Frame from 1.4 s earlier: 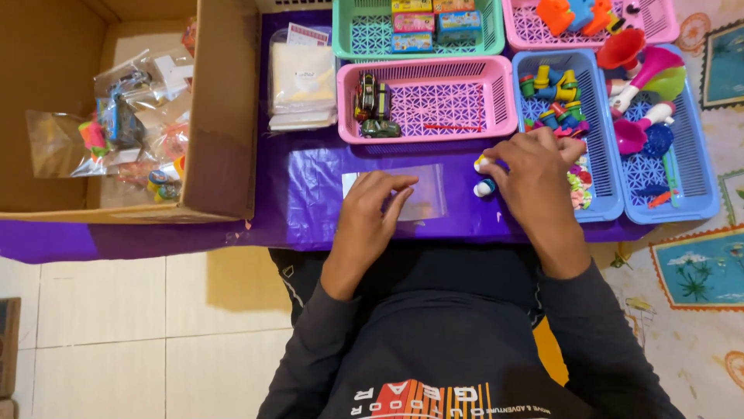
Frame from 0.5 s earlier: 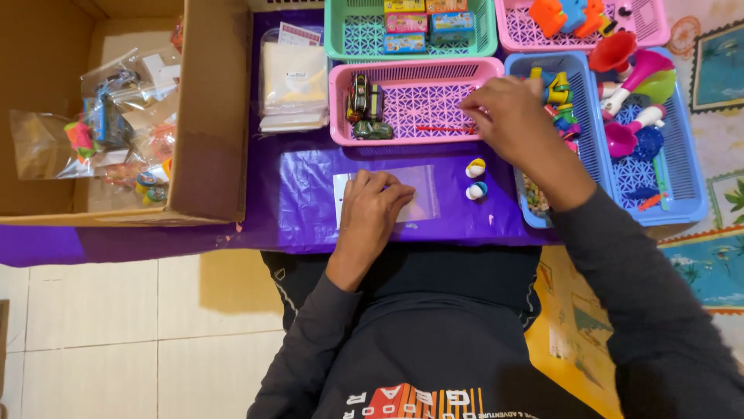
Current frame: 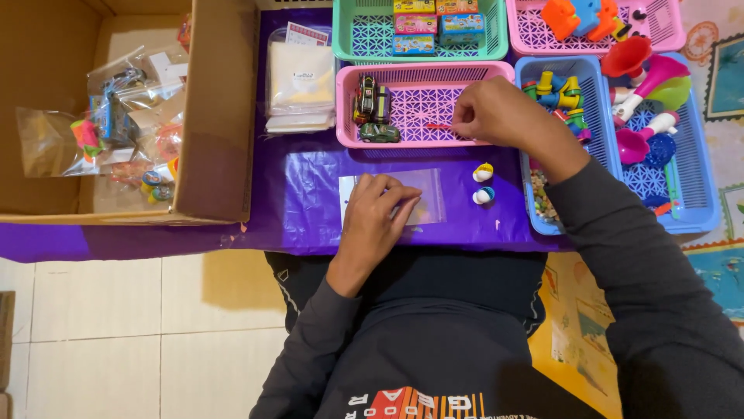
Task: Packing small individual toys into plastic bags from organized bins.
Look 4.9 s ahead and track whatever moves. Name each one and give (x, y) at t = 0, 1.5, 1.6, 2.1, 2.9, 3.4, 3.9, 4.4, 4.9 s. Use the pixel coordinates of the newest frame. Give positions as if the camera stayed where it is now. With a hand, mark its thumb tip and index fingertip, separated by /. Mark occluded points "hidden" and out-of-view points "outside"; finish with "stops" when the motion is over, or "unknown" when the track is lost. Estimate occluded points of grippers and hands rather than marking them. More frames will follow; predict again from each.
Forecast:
clear plastic bag with white header: (407, 193) (407, 193) (407, 193) (407, 193) (407, 193) (406, 200) (411, 200) (410, 203) (423, 208)
thin red plastic stick toy: (444, 127) (426, 226) (422, 228) (432, 218) (440, 217) (455, 214) (469, 212) (475, 211) (448, 212)
left hand: (417, 196)/(416, 194) (430, 217)/(430, 206) (425, 215)/(429, 210) (430, 221)/(438, 211) (429, 233)/(438, 209) (431, 205)/(435, 187) (427, 212)/(425, 204) (424, 210)/(426, 203) (433, 216)/(437, 205)
right hand: (455, 126)/(465, 134) (433, 222)/(432, 226) (431, 220)/(431, 233) (448, 211)/(440, 202) (467, 205)/(464, 199) (487, 210)/(484, 207) (497, 212)/(496, 211) (503, 213)/(500, 210) (461, 211)/(460, 206)

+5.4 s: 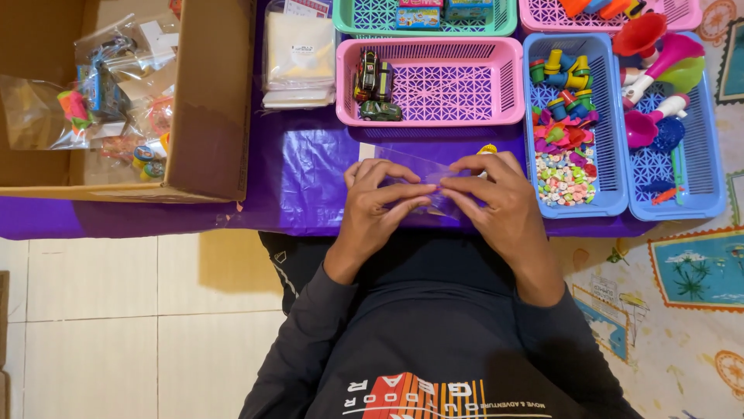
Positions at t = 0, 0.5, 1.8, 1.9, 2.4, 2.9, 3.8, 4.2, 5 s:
clear plastic bag with white header: (413, 175) (416, 182) (418, 189) (419, 188) (422, 194) (423, 190) (427, 167) (426, 165) (428, 171)
thin red plastic stick toy: (437, 187) (437, 193) (421, 179) (422, 178) (428, 178) (425, 173) (406, 158) (406, 156) (401, 165)
small blue and white toy figure: hidden hidden (487, 178) (488, 178) (460, 183) (419, 192) (421, 178) (421, 178) (422, 189)
left hand: (429, 199)/(433, 189) (427, 196)/(430, 183) (416, 194)/(416, 178) (415, 194)/(416, 179) (421, 193)/(422, 178) (417, 189)/(417, 172) (422, 179)/(410, 169) (400, 180)/(381, 136) (415, 180)/(412, 155)
right hand: (443, 186)/(440, 181) (453, 189)/(472, 169) (484, 181)/(498, 165) (484, 180)/(494, 169) (466, 188)/(471, 178) (449, 190)/(443, 196) (424, 189)/(440, 183) (442, 183)/(447, 183) (453, 178)/(454, 174)

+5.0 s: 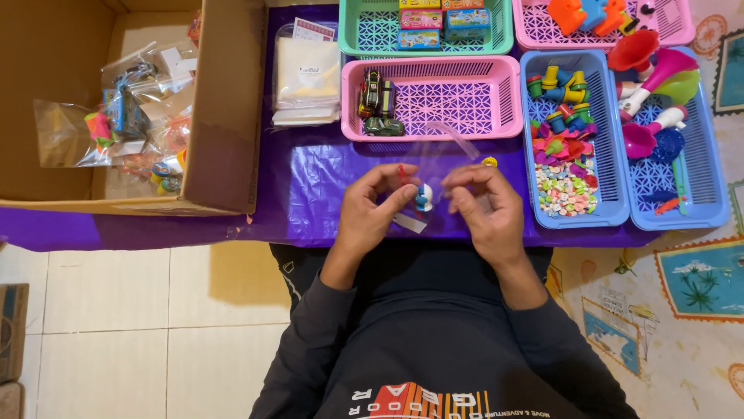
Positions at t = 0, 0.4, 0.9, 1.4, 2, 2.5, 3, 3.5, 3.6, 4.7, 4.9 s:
clear plastic bag with white header: (428, 180) (424, 178) (427, 185) (435, 185) (437, 187) (435, 187) (414, 183) (404, 189) (408, 188) (425, 219) (421, 221)
thin red plastic stick toy: (403, 176) (396, 174) (403, 182) (409, 187) (409, 187) (408, 187) hidden hidden hidden (424, 243) (423, 244)
small blue and white toy figure: (423, 198) (417, 195) (420, 202) (426, 204) (430, 202) (437, 210) (428, 196) (414, 201) (413, 202) (437, 230) (429, 236)
small yellow and white toy figure: (489, 162) (487, 166) (491, 151) (482, 152) (438, 175) (434, 188) (404, 184) (400, 197) (400, 198) (417, 214) (412, 220)
left hand: (417, 189)/(413, 166) (411, 187)/(405, 163) (415, 195)/(409, 167) (423, 202)/(421, 176) (427, 203)/(422, 176) (423, 205)/(422, 172) (407, 191)/(412, 166) (398, 182)/(403, 170) (399, 182)/(396, 155) (405, 189)/(416, 176) (400, 195)/(410, 187)
right hand: (453, 187)/(454, 184) (499, 167)/(495, 147) (492, 157)/(504, 137) (480, 157)/(503, 144) (438, 178)/(457, 161) (450, 174)/(435, 149) (440, 185)/(445, 182) (422, 204)/(431, 187) (417, 211)/(426, 184) (446, 186)/(448, 184) (447, 193)/(446, 192)

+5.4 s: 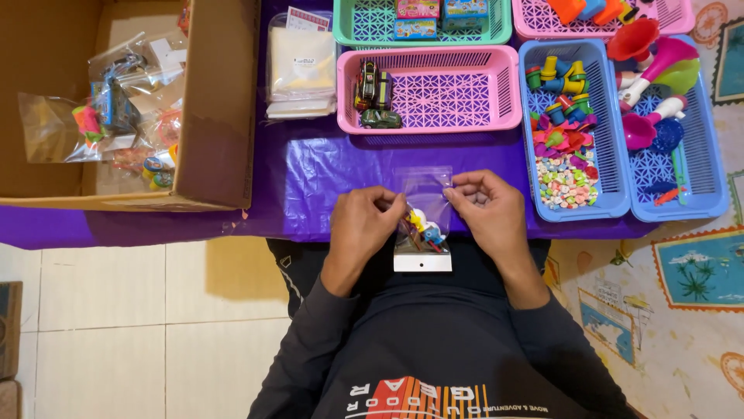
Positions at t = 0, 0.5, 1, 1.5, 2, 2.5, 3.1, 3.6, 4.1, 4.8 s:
left hand: (405, 198)/(404, 206) (403, 199)/(390, 189) (406, 196)/(411, 194) (395, 198)/(407, 193) (392, 206)/(404, 196) (391, 209)/(404, 197) (391, 209)/(402, 200) stops
right hand: (449, 192)/(456, 178) (448, 191)/(458, 183) (440, 191)/(439, 189) (434, 186)/(440, 187) (401, 175)/(403, 175) (401, 167)/(407, 169) (396, 177)/(404, 177) (405, 168)/(415, 168) (401, 174)/(401, 172) (404, 171)/(406, 167)

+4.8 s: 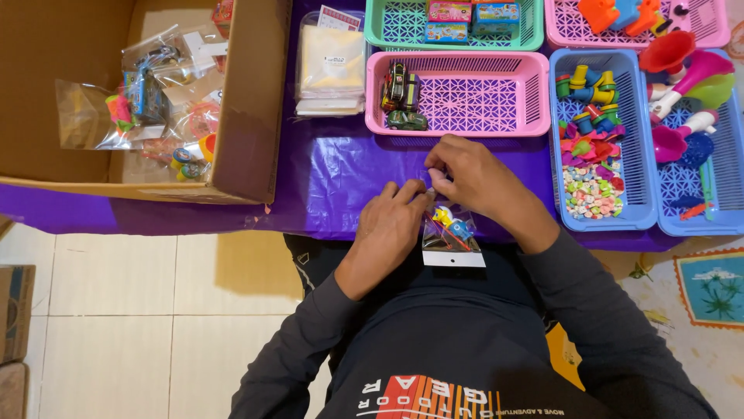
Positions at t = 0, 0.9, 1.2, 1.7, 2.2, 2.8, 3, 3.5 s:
left hand: (417, 213)/(429, 205) (422, 210)/(431, 203) (425, 208)/(432, 198) (424, 209)/(431, 200) (426, 211)/(433, 201) (433, 215)/(436, 199) (432, 215)/(434, 198) (426, 212)/(434, 189)
right hand: (432, 172)/(434, 168) (441, 164)/(449, 164) (436, 167)/(439, 165) (429, 177)/(427, 168) (469, 157)/(468, 153) (515, 134)/(503, 123) (490, 156)/(485, 143) (512, 146)/(508, 150)

